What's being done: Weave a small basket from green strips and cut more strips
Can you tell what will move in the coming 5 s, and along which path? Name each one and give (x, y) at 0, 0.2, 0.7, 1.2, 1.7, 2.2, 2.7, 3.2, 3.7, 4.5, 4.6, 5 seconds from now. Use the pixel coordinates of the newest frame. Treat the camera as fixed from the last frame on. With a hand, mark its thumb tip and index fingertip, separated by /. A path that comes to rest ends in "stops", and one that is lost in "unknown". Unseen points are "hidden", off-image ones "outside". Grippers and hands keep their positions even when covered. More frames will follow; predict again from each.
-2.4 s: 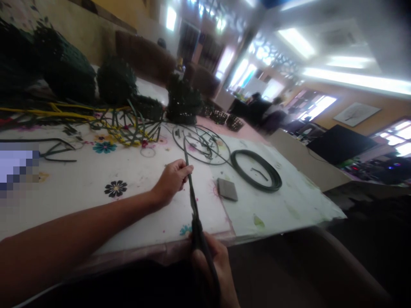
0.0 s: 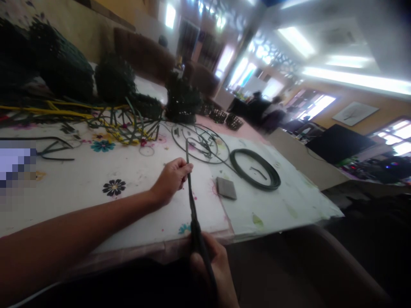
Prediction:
long green strip: (187, 153) (191, 157) (189, 156) (191, 159) (191, 160) (192, 159) (188, 158) (190, 160) (191, 162) stops
left hand: (194, 166)/(186, 173) (197, 170)/(188, 177) (195, 167)/(187, 175) (195, 169)/(187, 176) (197, 172)/(189, 179) (197, 171)/(189, 177) (194, 168)/(186, 175) (196, 172)/(188, 179) (198, 174)/(188, 181) (199, 175)/(190, 183) (198, 175)/(190, 182) (198, 173)/(189, 180)
right hand: (190, 254)/(189, 241) (191, 251)/(189, 237) (189, 252)/(188, 241) (191, 253)/(190, 247) (192, 252)/(189, 239) (189, 253)/(190, 238) (191, 255)/(190, 251) (193, 254)/(190, 249) (191, 253)/(189, 238) (193, 250)/(191, 240) (193, 251)/(191, 244) (189, 253)/(188, 242)

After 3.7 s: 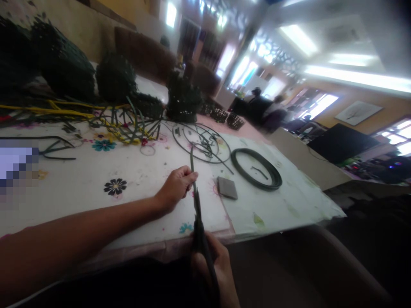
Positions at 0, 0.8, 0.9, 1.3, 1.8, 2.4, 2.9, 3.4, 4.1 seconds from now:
right hand: (192, 252)/(190, 237) (194, 249)/(192, 239) (194, 250)/(191, 243) (189, 252)/(189, 241) (192, 254)/(189, 244) (194, 252)/(191, 246) (193, 249)/(191, 240) stops

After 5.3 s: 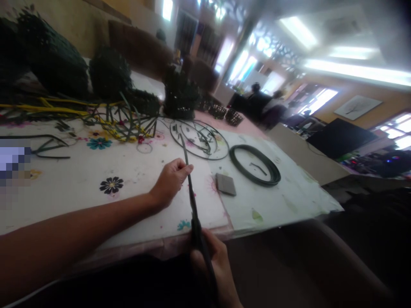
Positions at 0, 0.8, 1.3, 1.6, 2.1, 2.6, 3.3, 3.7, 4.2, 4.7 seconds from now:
long green strip: (186, 154) (189, 158) (191, 159) (187, 157) (189, 159) (191, 161) (192, 161) (187, 156) (188, 158) (189, 160)
left hand: (194, 166)/(184, 174) (196, 170)/(187, 178) (198, 172)/(189, 181) (194, 168)/(187, 175) (195, 171)/(187, 178) (198, 172)/(189, 181) (200, 173)/(190, 182) (195, 167)/(187, 175) (195, 168)/(187, 176) (196, 171)/(187, 180)
right hand: (190, 250)/(189, 234) (192, 252)/(190, 244) (191, 247)/(190, 237) (193, 253)/(192, 248) (192, 251)/(190, 241) (191, 248)/(189, 236) (192, 251)/(190, 237) (191, 255)/(189, 243) (192, 255)/(189, 246) (190, 254)/(189, 240)

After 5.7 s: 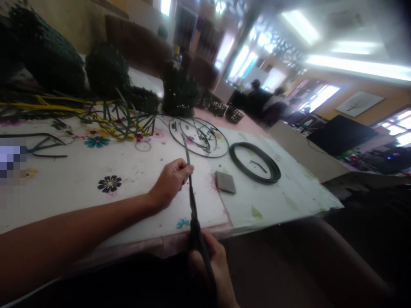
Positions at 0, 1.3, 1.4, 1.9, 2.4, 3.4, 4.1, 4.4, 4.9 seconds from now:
long green strip: (187, 156) (186, 158) (188, 159) (187, 158) (189, 160) (189, 164) (191, 168) (190, 177) (193, 179)

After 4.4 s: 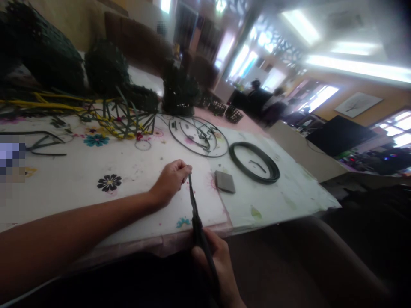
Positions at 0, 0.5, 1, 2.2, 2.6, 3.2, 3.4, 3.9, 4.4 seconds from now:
black scissors: (197, 226) (200, 225) (200, 224) (206, 224) (206, 224) (205, 225) (205, 224) (206, 224) (207, 221)
long green strip: (190, 176) (193, 178) (195, 181) (200, 180) (199, 180) (200, 183) stops
left hand: (192, 167)/(186, 175) (195, 170)/(188, 177) (197, 172)/(190, 180) (199, 178)/(196, 180) (198, 178)/(196, 180) (198, 182)/(197, 184) (198, 182)/(197, 184) (201, 185)/(197, 186) (202, 188)/(198, 189)
right hand: (191, 247)/(191, 242) (193, 244)/(193, 243) (194, 243)/(193, 239) (200, 241)/(197, 236) (199, 242)/(198, 236) (198, 243)/(197, 239) (198, 242)/(198, 236) (199, 241)/(197, 234) (199, 238)/(200, 230)

